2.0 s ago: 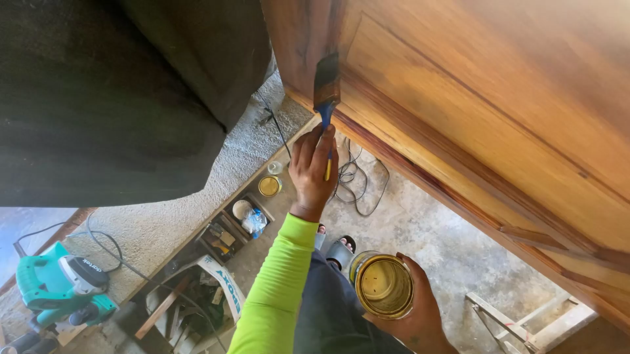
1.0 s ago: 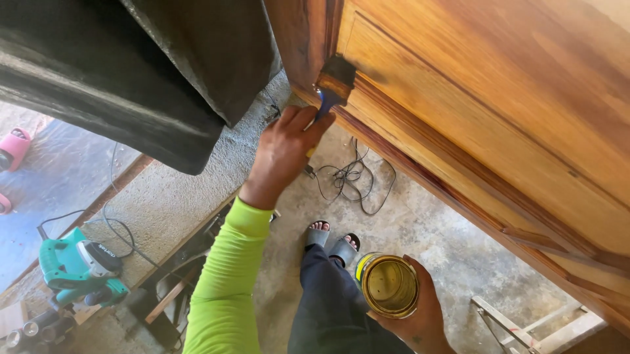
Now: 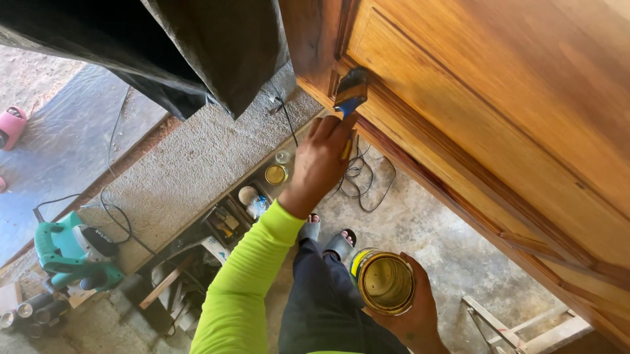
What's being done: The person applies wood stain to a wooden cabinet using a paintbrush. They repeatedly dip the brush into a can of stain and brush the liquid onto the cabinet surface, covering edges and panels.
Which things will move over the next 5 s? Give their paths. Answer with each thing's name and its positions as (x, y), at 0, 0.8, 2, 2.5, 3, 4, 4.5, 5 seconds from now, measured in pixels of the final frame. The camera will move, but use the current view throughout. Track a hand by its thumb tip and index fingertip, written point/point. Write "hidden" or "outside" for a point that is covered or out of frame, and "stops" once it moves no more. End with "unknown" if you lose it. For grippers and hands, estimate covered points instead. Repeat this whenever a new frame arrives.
blue-handled paintbrush: (348, 107) (347, 109) (348, 79) (349, 99) (347, 110) (364, 94) (365, 95) (399, 142)
open can of wood stain: (384, 281) (385, 281) hidden hidden (332, 278) hidden hidden hidden
left hand: (353, 131)/(355, 116) (343, 125)/(344, 112) (347, 121)/(359, 106) (354, 144)/(366, 126) (358, 150)/(363, 136) (388, 128)/(391, 110) (396, 120)/(393, 106) (407, 169)/(408, 164)

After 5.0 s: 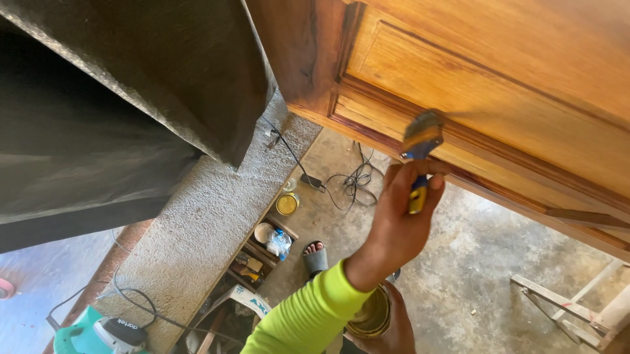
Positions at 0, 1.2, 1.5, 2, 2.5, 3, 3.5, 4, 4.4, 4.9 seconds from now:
blue-handled paintbrush: (419, 152) (336, 150) (327, 122) (335, 122) (339, 100) (324, 96) (375, 113) (328, 85) (323, 97) (334, 99)
open can of wood stain: hidden (365, 304) (363, 303) (367, 308) (391, 319) (404, 318) (402, 320) (399, 321) (395, 316) (393, 314)
left hand: (438, 181)/(437, 174) (328, 189)/(320, 162) (312, 167)/(307, 137) (316, 173)/(315, 136) (327, 158)/(324, 120) (308, 146)/(316, 117) (342, 160)/(348, 132) (296, 126)/(311, 100) (300, 140)/(311, 112) (315, 149)/(319, 119)

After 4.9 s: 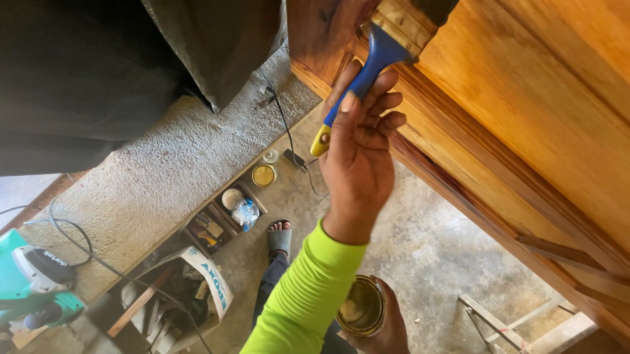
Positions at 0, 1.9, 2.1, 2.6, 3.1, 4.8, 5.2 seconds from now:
blue-handled paintbrush: (382, 53) (376, 33) (391, 35) (374, 46) (352, 64) (378, 38) (478, 82)
open can of wood stain: (360, 306) hidden hidden (374, 327) (369, 321) hidden (343, 317)
left hand: (345, 105)/(356, 73) (369, 94)/(363, 66) (380, 93)/(378, 65) (358, 107)/(357, 84) (332, 124)/(337, 97) (347, 91)/(354, 58) (457, 142)/(456, 117)

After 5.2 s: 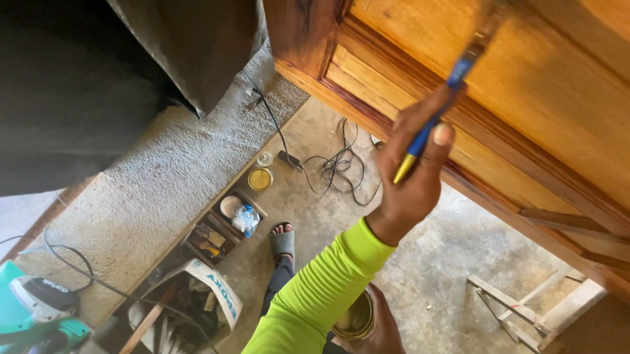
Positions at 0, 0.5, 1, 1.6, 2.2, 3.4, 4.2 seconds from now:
blue-handled paintbrush: (459, 73) (382, 26) (497, 107) (427, 55) (560, 148) (506, 132) (378, 43)
open can of wood stain: (354, 315) (356, 313) (360, 315) (346, 304) (364, 324) (353, 294) (353, 299)
left hand: (446, 133)/(441, 108) (352, 72)/(356, 47) (464, 160)/(466, 129) (397, 103)/(396, 76) (524, 177)/(525, 152) (475, 167)/(476, 142) (358, 95)/(363, 64)
right hand: (335, 335)/(362, 277) (345, 337)/(371, 282) (334, 328)/(363, 275) (333, 329)/(367, 281) (342, 340)/(372, 281) (335, 320)/(369, 269) (337, 324)/(373, 272)

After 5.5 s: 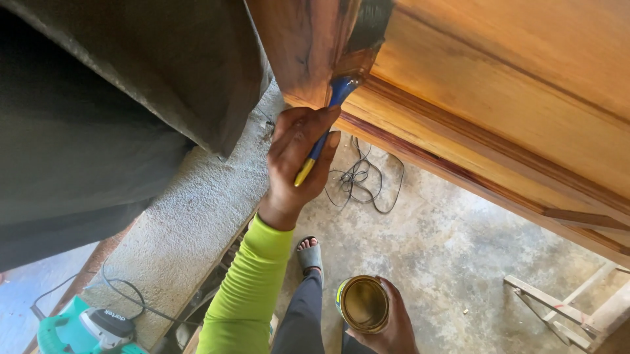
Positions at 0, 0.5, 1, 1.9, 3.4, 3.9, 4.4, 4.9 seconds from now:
blue-handled paintbrush: (341, 90) (338, 69) (425, 120) (333, 84) (354, 74) (353, 59) (318, 76) (321, 85)
left hand: (335, 131)/(331, 110) (337, 110)/(332, 85) (407, 167)/(419, 144) (333, 127)/(323, 102) (342, 107)/(351, 91) (337, 87)/(343, 74) (302, 105)/(296, 92) (301, 109)/(301, 98)

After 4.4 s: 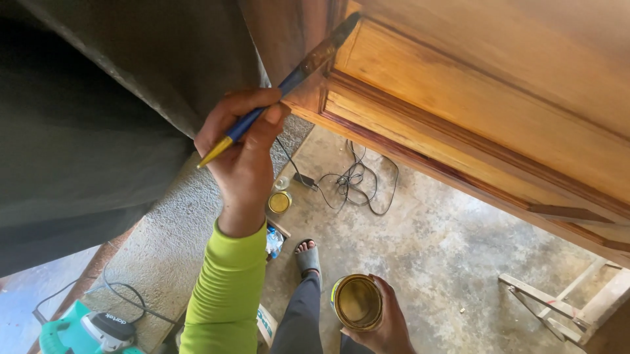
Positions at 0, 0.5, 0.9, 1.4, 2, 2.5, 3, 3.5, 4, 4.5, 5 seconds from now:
blue-handled paintbrush: (292, 81) (303, 88) (301, 96) (340, 101) (326, 71) (355, 66) (448, 99) (390, 66) (411, 86) (445, 121) (264, 65)
open can of wood stain: (356, 302) (358, 305) (358, 302) (361, 305) (360, 307) (360, 308) (365, 312) (366, 311) (369, 311) (365, 310) (357, 303)
left hand: (279, 108)/(273, 97) (284, 113)/(284, 102) (297, 124)/(294, 115) (353, 140)/(353, 121) (344, 105)/(344, 94) (367, 95)/(365, 87) (432, 135)/(441, 124) (392, 109)/(404, 86) (397, 111)/(398, 100) (430, 151)/(442, 133) (258, 84)/(258, 69)
right hand: (346, 329)/(376, 275) (347, 331)/(376, 277) (347, 331)/(376, 277) (351, 333)/(380, 280) (349, 334)/(378, 280) (350, 336)/(379, 281) (353, 338)/(382, 285) (354, 338)/(384, 287) (356, 338)/(386, 286) (352, 335)/(384, 286) (343, 329)/(377, 279)

